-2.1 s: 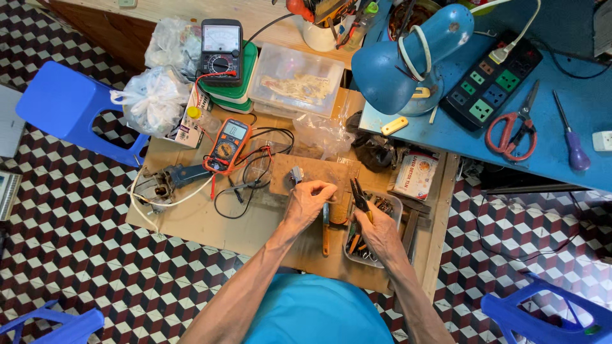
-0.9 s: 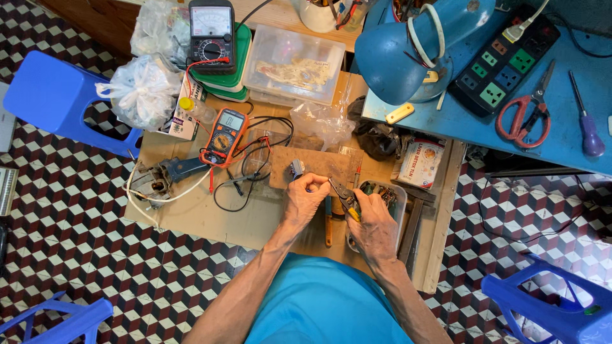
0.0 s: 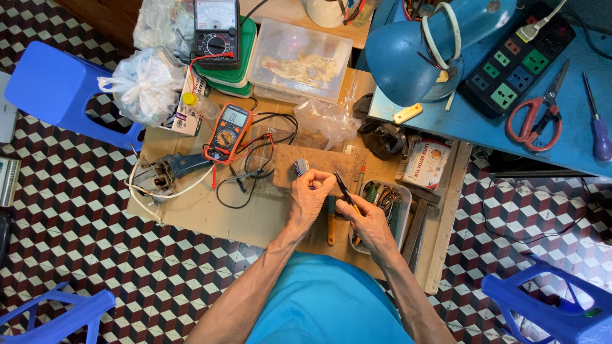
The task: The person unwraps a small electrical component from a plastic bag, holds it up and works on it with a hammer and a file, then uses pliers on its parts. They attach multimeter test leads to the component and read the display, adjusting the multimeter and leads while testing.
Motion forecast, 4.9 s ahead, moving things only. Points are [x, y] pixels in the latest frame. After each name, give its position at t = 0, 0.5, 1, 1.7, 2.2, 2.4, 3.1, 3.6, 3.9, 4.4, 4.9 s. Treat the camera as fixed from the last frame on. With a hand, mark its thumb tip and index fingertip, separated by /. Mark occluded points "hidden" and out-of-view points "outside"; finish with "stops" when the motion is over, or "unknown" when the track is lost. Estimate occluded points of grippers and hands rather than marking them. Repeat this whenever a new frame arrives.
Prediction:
yellow-handled pliers: [347, 195] [344, 199] [350, 200] [386, 185] [350, 191] [355, 188] [352, 199] [343, 198] stops
left hand: [333, 179]/[331, 180] [326, 181]/[326, 182] [329, 180]/[328, 180] [325, 178]/[331, 179] [307, 169]/[326, 170] [321, 178]/[330, 169] [329, 179]/[331, 179] [323, 178]/[326, 177] [328, 181]/[330, 181] [323, 180]/[327, 179] [322, 180]/[327, 179]
right hand: [340, 205]/[340, 202] [338, 209]/[350, 191] [351, 209]/[354, 199] [371, 194]/[368, 196] [327, 203]/[333, 201] [333, 196]/[337, 192] [344, 206]/[357, 198] [335, 208]/[347, 198] stops

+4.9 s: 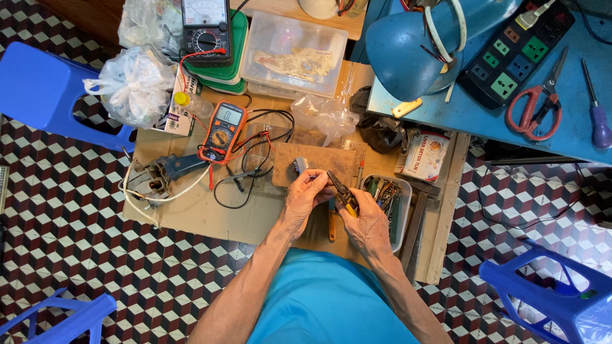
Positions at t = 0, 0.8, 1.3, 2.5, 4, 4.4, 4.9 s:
yellow-handled pliers: [345, 196] [354, 198] [345, 194] [347, 197] [375, 219] stops
left hand: [322, 177]/[326, 176] [326, 174]/[326, 174] [324, 177]/[327, 176] [327, 181]/[326, 182] [263, 206]/[276, 203] [255, 189]/[258, 182] [232, 128]/[231, 128]
right hand: [339, 205]/[348, 192] [353, 211]/[362, 192] [340, 207]/[351, 191] [347, 205]/[354, 197] [367, 209]/[384, 175] [265, 236]/[275, 196] [292, 254]/[307, 236]

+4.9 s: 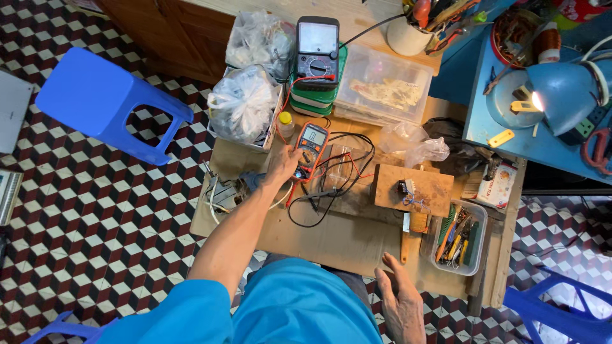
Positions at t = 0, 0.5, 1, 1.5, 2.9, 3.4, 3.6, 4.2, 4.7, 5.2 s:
orange digital multimeter: [308, 151] [312, 157] [315, 151] [345, 110] hidden outside [317, 15] [353, 129] [353, 134] [352, 139]
red test probe with lead: [291, 194] [291, 194] [307, 194] [340, 194] hidden [386, 254] [355, 284] [380, 281] [397, 279] hidden
black test probe with lead: [325, 194] [325, 194] hidden hidden hidden [340, 230] [402, 295] hidden hidden hidden
left hand: [302, 147]/[295, 147] [310, 158]/[302, 157] [306, 160]/[304, 150] [319, 148]/[311, 103] unknown
right hand: [380, 274]/[388, 256] [368, 273]/[376, 257] [359, 245]/[361, 232] [377, 175]/[391, 136] [367, 173]/[369, 171] [525, 229]/[467, 235] [441, 258]/[419, 263] [352, 267]/[354, 268] [352, 253]/[359, 259] [352, 250]/[359, 256]

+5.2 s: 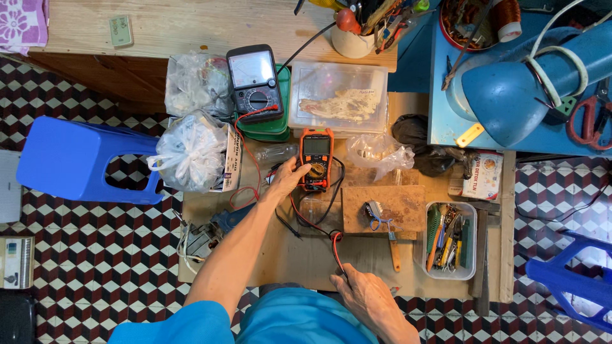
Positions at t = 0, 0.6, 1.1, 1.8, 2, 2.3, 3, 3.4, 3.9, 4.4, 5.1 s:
red test probe with lead: hidden hidden hidden [447, 281] [456, 255] [422, 253] [395, 267] [428, 279] [434, 262] [432, 259] [423, 264]
black test probe with lead: hidden hidden [365, 256] [439, 291] [440, 267] [415, 256] [390, 264] [297, 206] [300, 192] [298, 192] [326, 243]
left hand: [311, 165]/[309, 153] [294, 181]/[291, 167] [390, 278]/[383, 297] [384, 343]/[375, 333] [361, 280]/[363, 270] [315, 183]/[313, 187] [392, 262]/[398, 257] [303, 195]/[305, 205] [311, 169]/[308, 179] [306, 170]/[309, 172] [336, 225]/[345, 228]
right hand: [335, 278]/[345, 280] [338, 277]/[349, 275] [332, 303]/[337, 295] [454, 290]/[430, 273] [441, 276]/[426, 265] [414, 271]/[402, 266] [383, 278]/[376, 270] [413, 288]/[407, 277] [427, 270]/[417, 278] [423, 266]/[414, 274] [433, 260]/[422, 249]

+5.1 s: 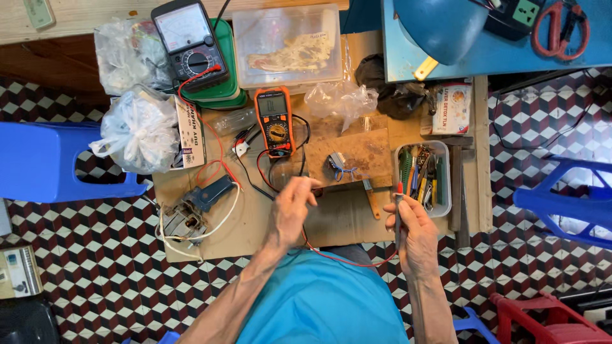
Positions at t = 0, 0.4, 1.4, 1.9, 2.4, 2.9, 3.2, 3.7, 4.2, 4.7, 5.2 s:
red test probe with lead: [398, 208] [394, 215] [379, 197] [385, 194] [386, 196] [371, 181] [364, 184] [363, 182] [364, 174] [384, 190] [375, 183]
black test probe with lead: [298, 203] [332, 212] [318, 198] [320, 200] [318, 203] [323, 206] [322, 207] [322, 208] [318, 204] [340, 208] [332, 197]
left hand: [305, 183]/[317, 185] [340, 187]/[345, 184] [334, 182]/[341, 184] [328, 188]/[331, 192] [324, 194]/[332, 189] [333, 196]/[333, 186] [331, 197]/[332, 187] [330, 195]/[331, 185] [328, 193]/[331, 187] [358, 204]/[361, 195] [341, 192]/[346, 185]
right hand: [406, 202]/[396, 194] [402, 208]/[389, 194] [368, 188]/[375, 181] [365, 186]/[368, 182] [361, 193]/[353, 183] [347, 187]/[345, 184] [342, 191]/[339, 189] [341, 189]/[337, 185] [344, 176]/[345, 173] [364, 177]/[351, 178] [355, 174]/[349, 175]

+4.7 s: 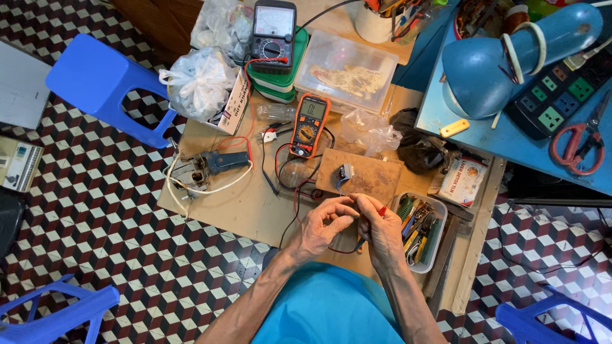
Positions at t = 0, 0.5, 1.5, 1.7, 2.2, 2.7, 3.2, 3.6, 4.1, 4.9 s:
red test probe with lead: [377, 218] [371, 211] [366, 238] [364, 235] [367, 233] [366, 235] [363, 234] stops
black test probe with lead: [332, 216] [328, 206] [326, 212] [328, 216] [326, 216] [322, 208] stops
left hand: [349, 218]/[355, 213] [339, 204]/[346, 202] [338, 215]/[343, 214] [339, 216]/[342, 216] [339, 219]/[344, 221] [335, 209]/[339, 209] [336, 209]/[341, 208] stops
right hand: [364, 199]/[353, 197] [358, 194]/[352, 196] [364, 217]/[352, 213] [359, 211]/[349, 199] [358, 208]/[347, 203] [362, 209]/[351, 198] [361, 209]/[352, 197] stops

